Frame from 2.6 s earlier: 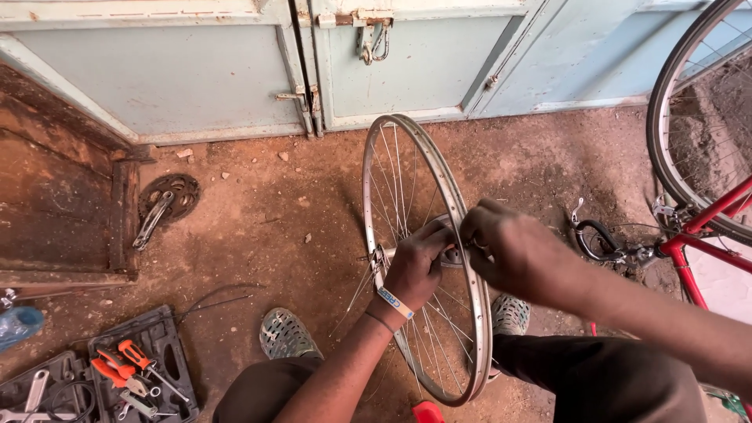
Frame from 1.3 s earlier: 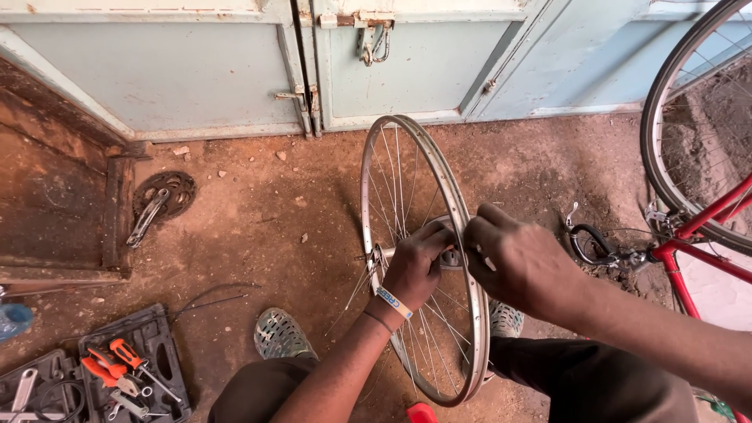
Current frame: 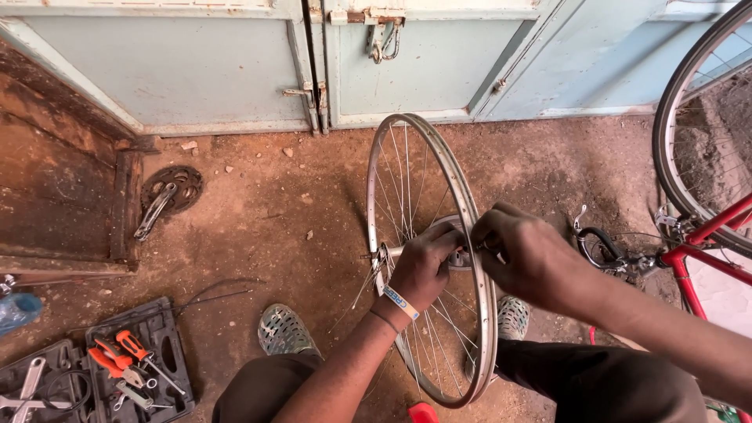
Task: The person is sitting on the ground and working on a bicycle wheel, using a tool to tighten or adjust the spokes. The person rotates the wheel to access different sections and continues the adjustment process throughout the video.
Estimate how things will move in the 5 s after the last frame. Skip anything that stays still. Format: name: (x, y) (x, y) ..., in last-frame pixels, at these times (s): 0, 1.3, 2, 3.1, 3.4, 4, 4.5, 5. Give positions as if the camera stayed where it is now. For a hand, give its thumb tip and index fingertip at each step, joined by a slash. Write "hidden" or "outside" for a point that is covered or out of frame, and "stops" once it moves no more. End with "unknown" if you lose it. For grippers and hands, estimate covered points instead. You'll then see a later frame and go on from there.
left hand: (456, 244)/(471, 250) (467, 242)/(477, 247) (466, 244)/(473, 248) (470, 239)/(474, 245) stops

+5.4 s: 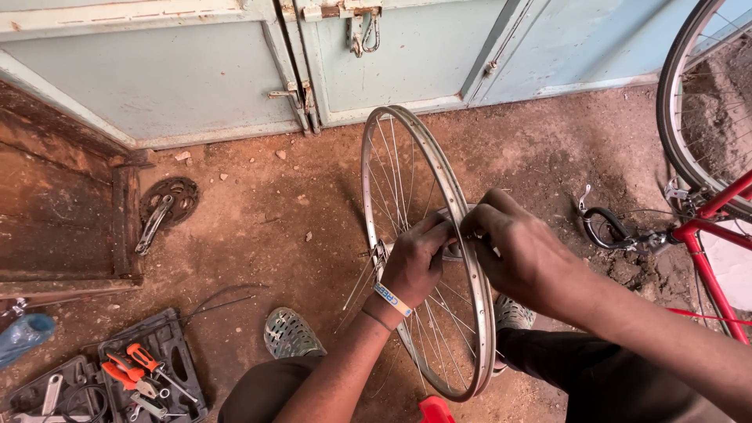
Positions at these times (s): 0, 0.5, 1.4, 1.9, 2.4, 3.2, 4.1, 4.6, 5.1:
left hand: (457, 236)/(462, 240) (455, 233)/(462, 236) (458, 233)/(464, 237) (458, 234)/(467, 240) (461, 234)/(469, 240) (457, 236)/(467, 239) (459, 234)/(466, 240) (450, 230)/(461, 235) (434, 238)/(448, 230)
right hand: (472, 250)/(466, 241) (476, 241)/(468, 242) (471, 238)/(467, 237) (473, 244)/(465, 231) (491, 240)/(477, 237) (473, 247)/(467, 244) (475, 249)/(466, 243) (472, 234)/(469, 221) (459, 254)/(456, 253)

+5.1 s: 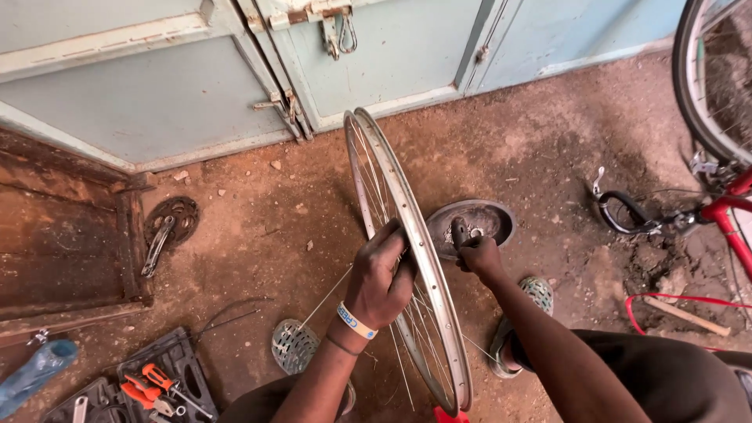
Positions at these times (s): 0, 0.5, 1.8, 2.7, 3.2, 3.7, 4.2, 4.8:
silver spoked bicycle wheel without tire: (407, 261) (410, 255) (398, 247) (394, 265) (388, 265) (386, 254) (395, 241) (388, 243)
left hand: (411, 252)/(426, 242) (418, 246)/(430, 232) (421, 244)/(436, 249) (428, 247)/(442, 233) (424, 250)/(431, 240) (382, 222)/(393, 218) (379, 215)/(385, 196) (391, 205)/(400, 202)
right hand: (461, 252)/(458, 252) (464, 211)/(475, 205) (447, 249)/(424, 202) (433, 253)/(431, 246) (427, 248)/(430, 239) (415, 233)/(415, 253) (389, 277)/(398, 267) (397, 277)/(420, 276)

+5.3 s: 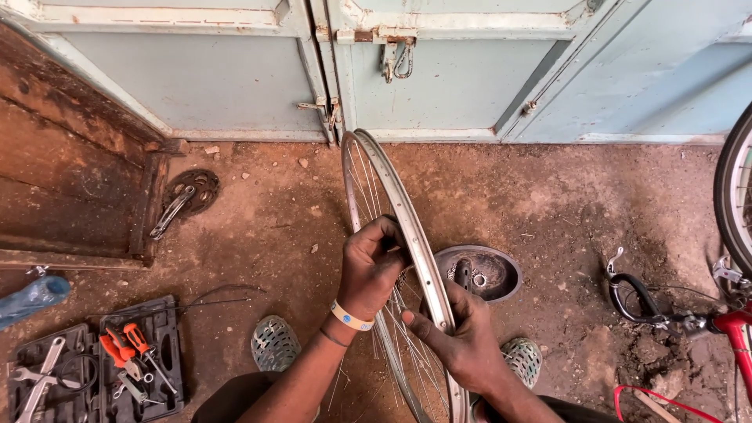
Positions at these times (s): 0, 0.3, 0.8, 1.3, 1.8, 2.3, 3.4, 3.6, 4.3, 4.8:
silver spoked bicycle wheel without tire: (405, 280) (411, 279) (413, 279) (412, 279) (409, 281) (410, 280) (406, 274) (401, 256) stops
left hand: (414, 250)/(409, 247) (415, 253)/(439, 240) (423, 248)/(440, 239) (424, 248)/(440, 237) (424, 253)/(439, 238) (422, 252)/(438, 239) (409, 246)/(408, 239) (423, 244)/(432, 226) (419, 243)/(426, 236) (418, 243)/(429, 235)
right hand: (404, 315)/(429, 323) (412, 313)/(436, 323) (412, 315)/(436, 322) (412, 314)/(434, 321) (410, 315)/(430, 322) (411, 314)/(424, 313) (414, 312)/(424, 316) (416, 305)/(431, 308) (412, 305)/(424, 311) (410, 305)/(424, 311)

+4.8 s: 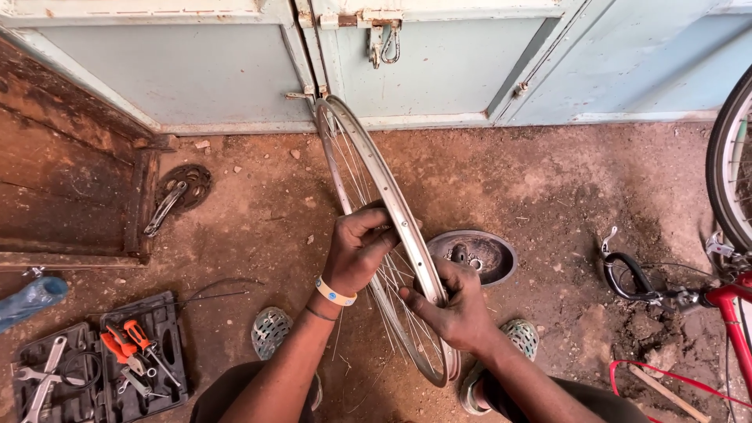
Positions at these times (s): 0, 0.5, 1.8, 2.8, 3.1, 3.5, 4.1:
silver spoked bicycle wheel without tire: (388, 241) (390, 239) (390, 241) (386, 243) (373, 257) (361, 269) (354, 269)
left hand: (407, 231)/(417, 223) (410, 230)/(416, 222) (410, 234)/(407, 225) (390, 237)/(408, 241) (399, 228)/(414, 240) (403, 234)/(410, 245) (396, 232)/(405, 243)
right hand: (401, 293)/(415, 298) (401, 292)/(418, 298) (402, 295)/(418, 301) (425, 272)/(416, 259) (407, 236)/(411, 236) (411, 249)/(411, 233) (400, 266)/(399, 259)

